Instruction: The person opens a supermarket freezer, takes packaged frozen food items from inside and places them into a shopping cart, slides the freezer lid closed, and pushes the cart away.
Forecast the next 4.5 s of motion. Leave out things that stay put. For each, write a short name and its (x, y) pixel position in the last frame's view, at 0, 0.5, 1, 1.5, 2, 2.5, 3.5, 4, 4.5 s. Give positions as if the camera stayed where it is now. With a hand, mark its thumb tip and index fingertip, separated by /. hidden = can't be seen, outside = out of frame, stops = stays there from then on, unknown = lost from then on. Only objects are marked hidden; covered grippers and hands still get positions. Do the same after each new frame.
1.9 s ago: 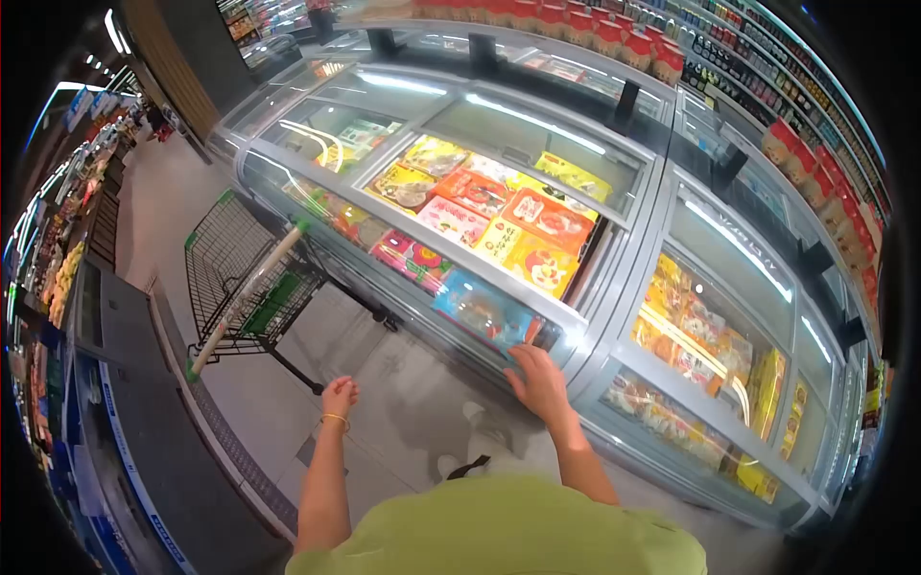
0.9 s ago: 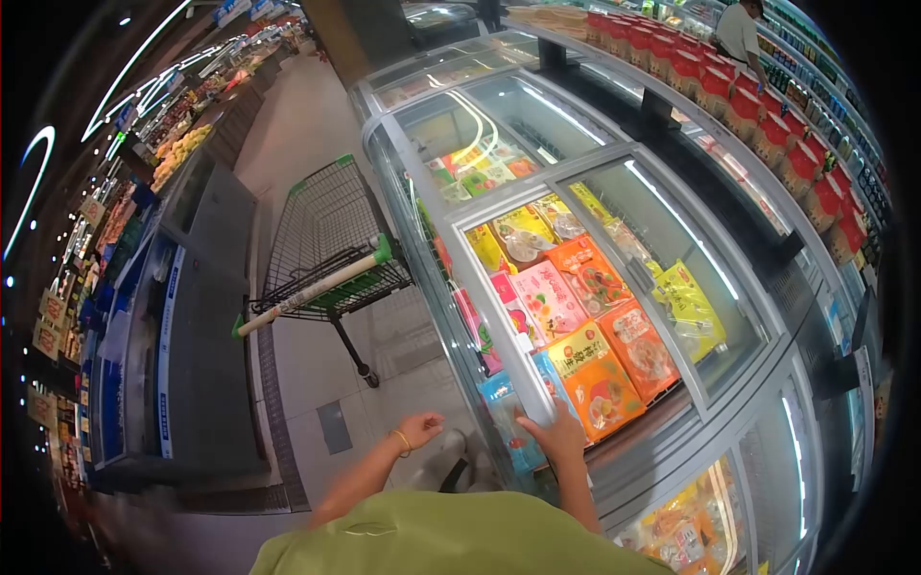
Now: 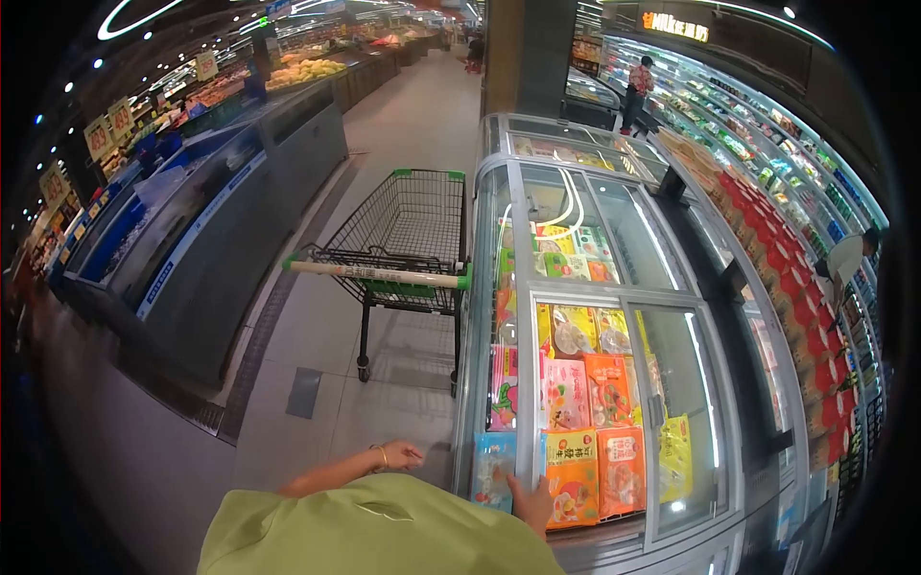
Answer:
left hand: (423, 463)/(424, 459) (223, 488)/(226, 489) (377, 401)/(377, 398) (423, 429)/(427, 417) (374, 452)/(372, 453) (547, 442)/(558, 417) (371, 372)/(359, 386) (388, 430)/(374, 433) (381, 432)/(362, 442)
right hand: (511, 479)/(542, 476) (524, 378)/(529, 377) (589, 539)/(604, 531) (584, 498)/(590, 499) (544, 510)/(554, 506) (600, 495)/(600, 494) (612, 482)/(612, 497) (626, 486)/(625, 504) (545, 489)/(548, 502)

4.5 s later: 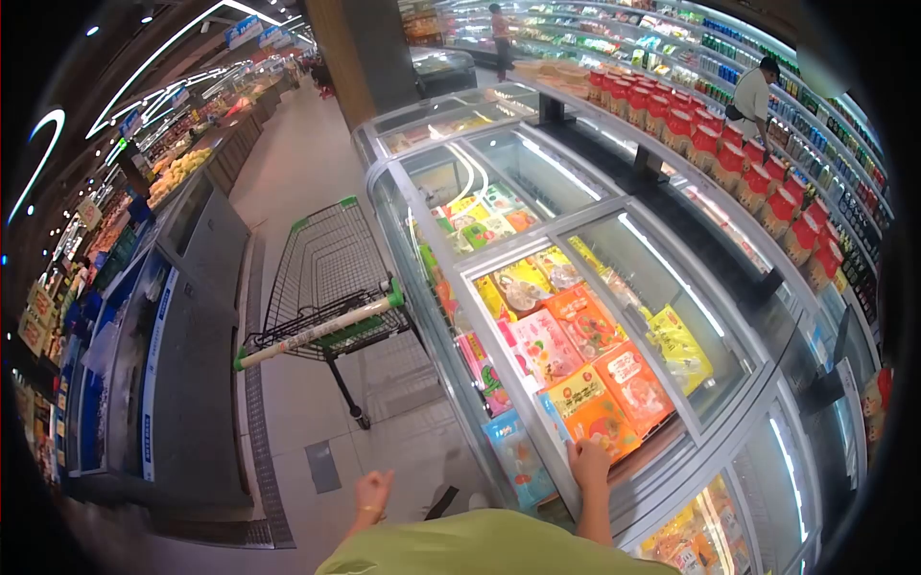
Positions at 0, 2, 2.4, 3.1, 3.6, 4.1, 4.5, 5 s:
left hand: (395, 473)/(384, 490) (394, 474)/(386, 480) (490, 399)/(479, 397) (510, 333)/(504, 333) stops
right hand: (571, 444)/(581, 454) (543, 458)/(562, 443) (562, 447)/(572, 454) (576, 443)/(575, 455) stops

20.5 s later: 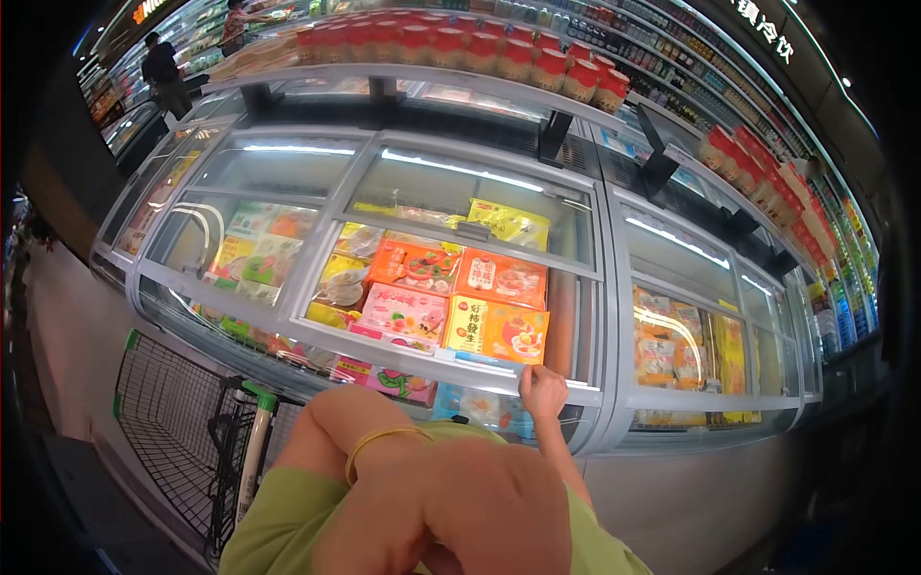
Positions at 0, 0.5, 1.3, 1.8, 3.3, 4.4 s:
left hand: outside outside outside (568, 559)/outside (427, 345)/(419, 346) (429, 347)/(424, 347)

